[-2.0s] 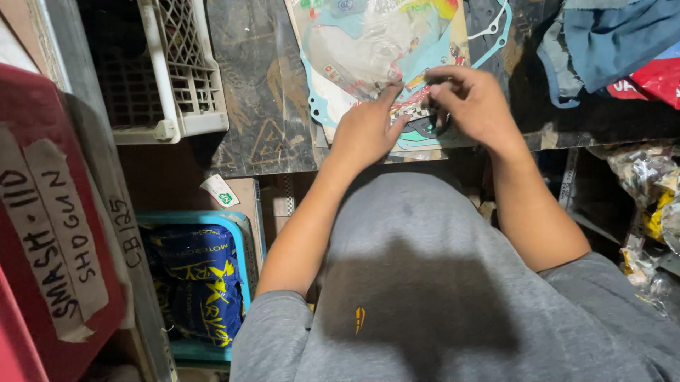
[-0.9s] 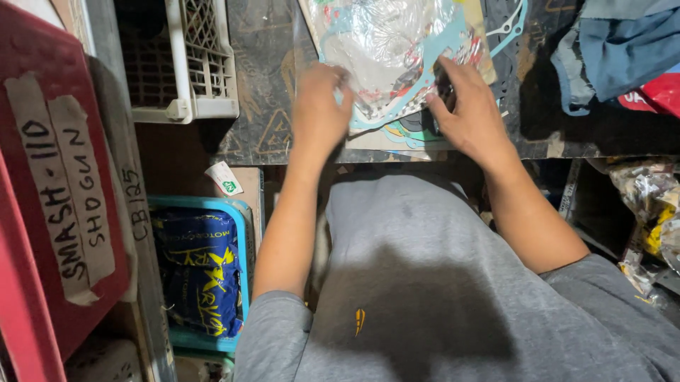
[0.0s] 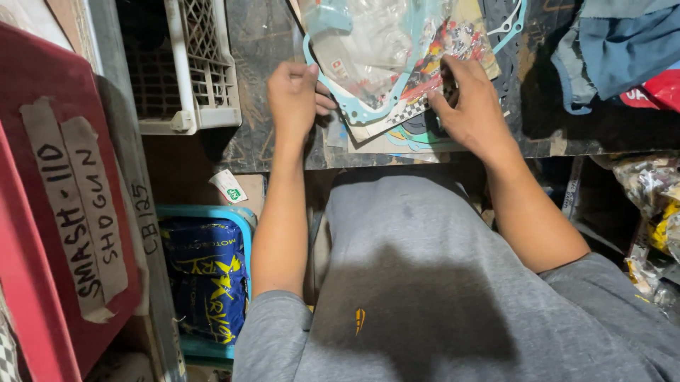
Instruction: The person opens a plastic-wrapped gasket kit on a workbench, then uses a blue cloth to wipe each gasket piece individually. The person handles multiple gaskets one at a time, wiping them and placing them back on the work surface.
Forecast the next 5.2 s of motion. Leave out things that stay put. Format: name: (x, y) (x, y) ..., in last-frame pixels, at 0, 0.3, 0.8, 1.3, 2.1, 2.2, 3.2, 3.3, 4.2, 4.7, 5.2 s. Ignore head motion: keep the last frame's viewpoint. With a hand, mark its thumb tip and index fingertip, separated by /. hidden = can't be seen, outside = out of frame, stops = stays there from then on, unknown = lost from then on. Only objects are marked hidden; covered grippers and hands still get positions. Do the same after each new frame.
colorful printed gasket kit card: (391, 45) (391, 45) (391, 45) (391, 45) (382, 42) (378, 41) (368, 41) (368, 43) (376, 42) stops
light blue gasket in clear plastic: (363, 45) (369, 45) (395, 41) (393, 44) (377, 17) (376, 16) (370, 19) (370, 18) (377, 31) stops
left hand: (313, 69)/(311, 73) (321, 80)/(322, 83) (365, 97)/(364, 107) (342, 86)/(338, 82) (331, 76)/(324, 70) (325, 71)/(321, 77) (305, 64)/(297, 57) (305, 64)/(297, 59) (304, 63)/(297, 64) (309, 64)/(303, 68) (310, 64)/(304, 71)
right hand: (434, 96)/(445, 60) (435, 93)/(440, 68) (442, 83)/(434, 69) (456, 76)/(447, 54) (434, 69)/(441, 32) (421, 74)/(422, 40) (428, 72)/(433, 58) (431, 72)/(436, 52) (399, 108)/(425, 105) (384, 81)/(393, 77) (423, 71)/(426, 66)

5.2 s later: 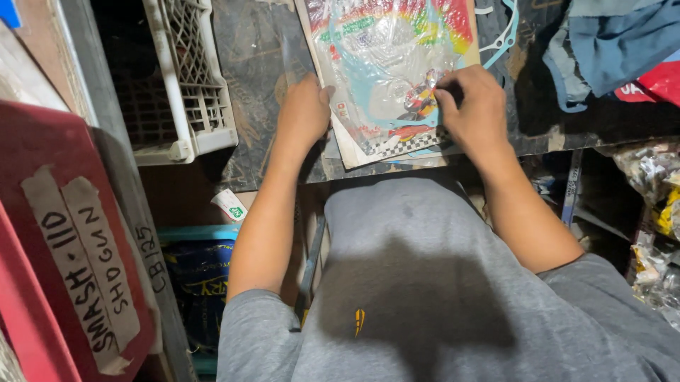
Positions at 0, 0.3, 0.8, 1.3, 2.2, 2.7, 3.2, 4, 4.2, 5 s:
light blue gasket in clear plastic: (389, 58) (392, 59) (393, 60) (391, 60) (392, 56) (387, 63) (392, 63) (389, 63) (390, 63) (393, 33)
left hand: (326, 90)/(320, 96) (327, 90)/(322, 100) (327, 92)/(321, 94) (326, 93)/(323, 93) (327, 91)/(324, 90) (329, 92)/(325, 90) (329, 92)/(325, 97) (331, 91)/(323, 92) (334, 94)/(322, 92) (337, 88)/(313, 47)
right hand: (441, 93)/(444, 88) (456, 83)/(450, 70) (461, 77)/(456, 67) (430, 98)/(429, 94) (448, 91)/(448, 60) (434, 100)/(439, 69) (453, 103)/(439, 78) (444, 108)/(425, 91) (446, 107)/(433, 89) (592, 39)/outside

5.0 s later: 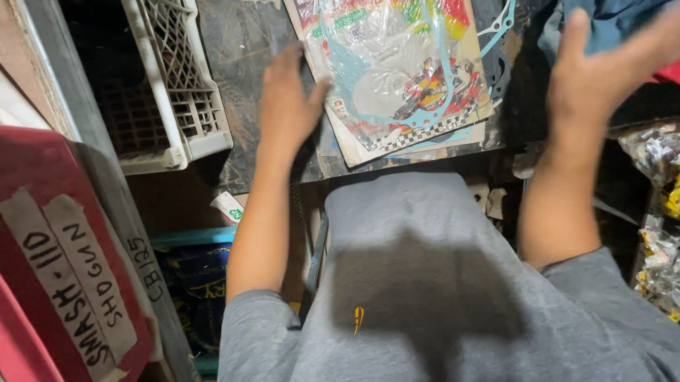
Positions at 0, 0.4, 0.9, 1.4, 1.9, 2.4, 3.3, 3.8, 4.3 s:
colorful printed gasket kit card: (387, 62) (385, 51) (394, 48) stops
blue cloth: (606, 23) (526, 19) (446, 52) (408, 94) (423, 83) (403, 87) (428, 25) (440, 14) (386, 60)
left hand: (326, 84)/(299, 44) (339, 106)/(329, 52) (336, 89)/(335, 49) (377, 102)/(384, 67) (401, 115)/(406, 84) (355, 109)/(341, 40) (354, 110)/(349, 34) (352, 107)/(341, 35) (360, 120)/(327, 32)
right hand: (584, 19)/(675, 3) (520, 47)/(516, 23) (371, 103)/(362, 46) (373, 146)/(368, 129) (395, 124)/(441, 66) (403, 103)/(384, 63) (429, 56)/outside (457, 33)/outside (405, 76)/(372, 47)

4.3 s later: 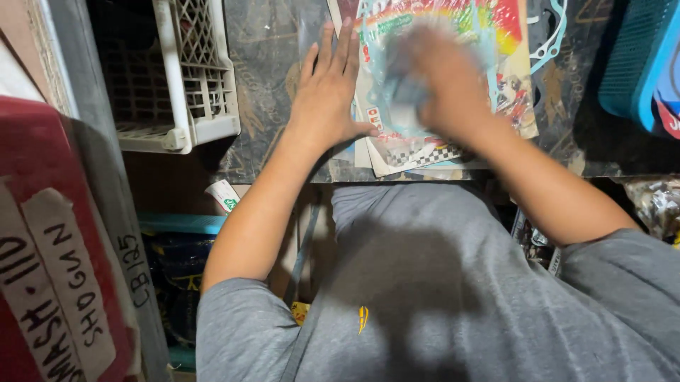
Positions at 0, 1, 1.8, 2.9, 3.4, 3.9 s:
colorful printed gasket kit card: (436, 69) (436, 69) (436, 69) (440, 18) outside outside
light blue gasket in clear plastic: (427, 69) (427, 69) (427, 69) (443, 18) outside outside
blue cloth: (409, 72) hidden (477, 67) (574, 91) (585, 182) outside
left hand: (371, 129)/(352, 32) (371, 141)/(345, 42) (371, 136)/(341, 36) (379, 61)/(363, 33) (609, 50)/(592, 5) outside

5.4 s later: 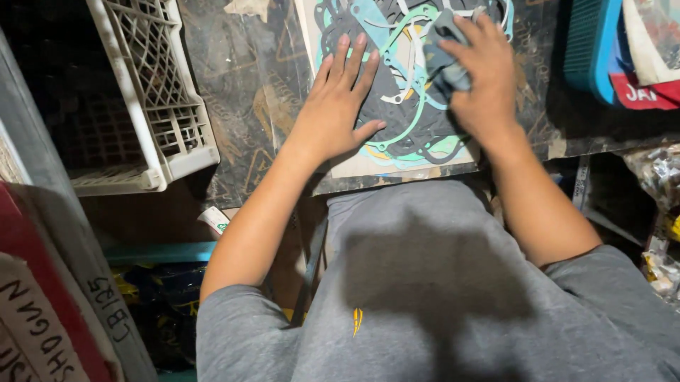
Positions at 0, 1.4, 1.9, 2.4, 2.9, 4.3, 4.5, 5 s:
blue cloth: (448, 55) (410, 70) (478, 54) (516, 57) (482, 68) (420, 91) (422, 95) (381, 108)
thin blue-green gasket: (409, 80) (409, 80) (390, 97) (391, 61) (399, 72) (373, 74) (370, 74) (344, 88)
left hand: (382, 123)/(376, 52) (349, 131)/(354, 84) (350, 106)/(350, 68) (337, 83)/(342, 76) (348, 92)/(350, 78) (311, 68)/(315, 67) (316, 72)/(297, 46) (336, 94)/(335, 85)
right hand: (456, 75)/(444, 39) (412, 84)/(402, 55) (497, 47)/(492, 21) (584, 25)/outside (490, 76)/(519, 12) (430, 79)/(432, 57) (416, 78)/(418, 74) (367, 112)/(365, 95)

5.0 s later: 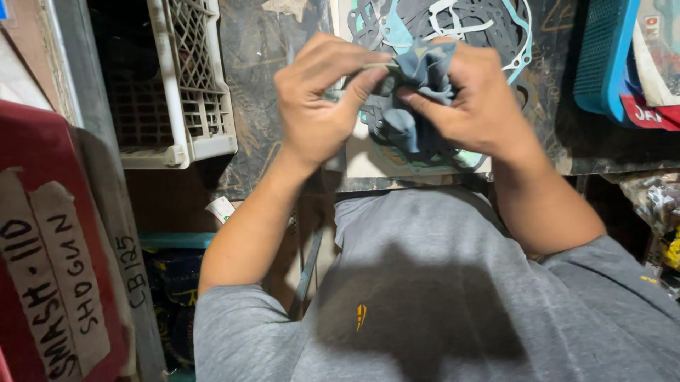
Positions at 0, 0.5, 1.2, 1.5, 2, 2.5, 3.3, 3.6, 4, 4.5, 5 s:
blue cloth: (420, 93) (445, 79) (421, 88) (433, 89) (518, 42) (441, 83) (430, 82) (435, 101) (492, 112) (612, 155) outside
thin blue-green gasket: (385, 72) (381, 77) (385, 76) (394, 81) (414, 54) (405, 81) (406, 67) (413, 86) (452, 81) (634, 59) outside
left hand: (384, 71)/(385, 61) (351, 50)/(354, 43) (380, 68)/(384, 36) (396, 69)/(384, 69) (367, 42)/(355, 51) (406, 83)/(394, 66) (387, 72)/(386, 74) (404, 86)/(402, 84) (434, 68)/(433, 58) (585, 79)/(620, 71) outside
right hand: (404, 97)/(406, 80) (440, 76)/(436, 58) (421, 93)/(420, 76) (438, 102)/(431, 77) (560, 29)/outside (456, 91)/(437, 66) (422, 84)/(426, 69) (425, 100)/(425, 82) (499, 111)/(512, 67) (638, 141)/outside outside

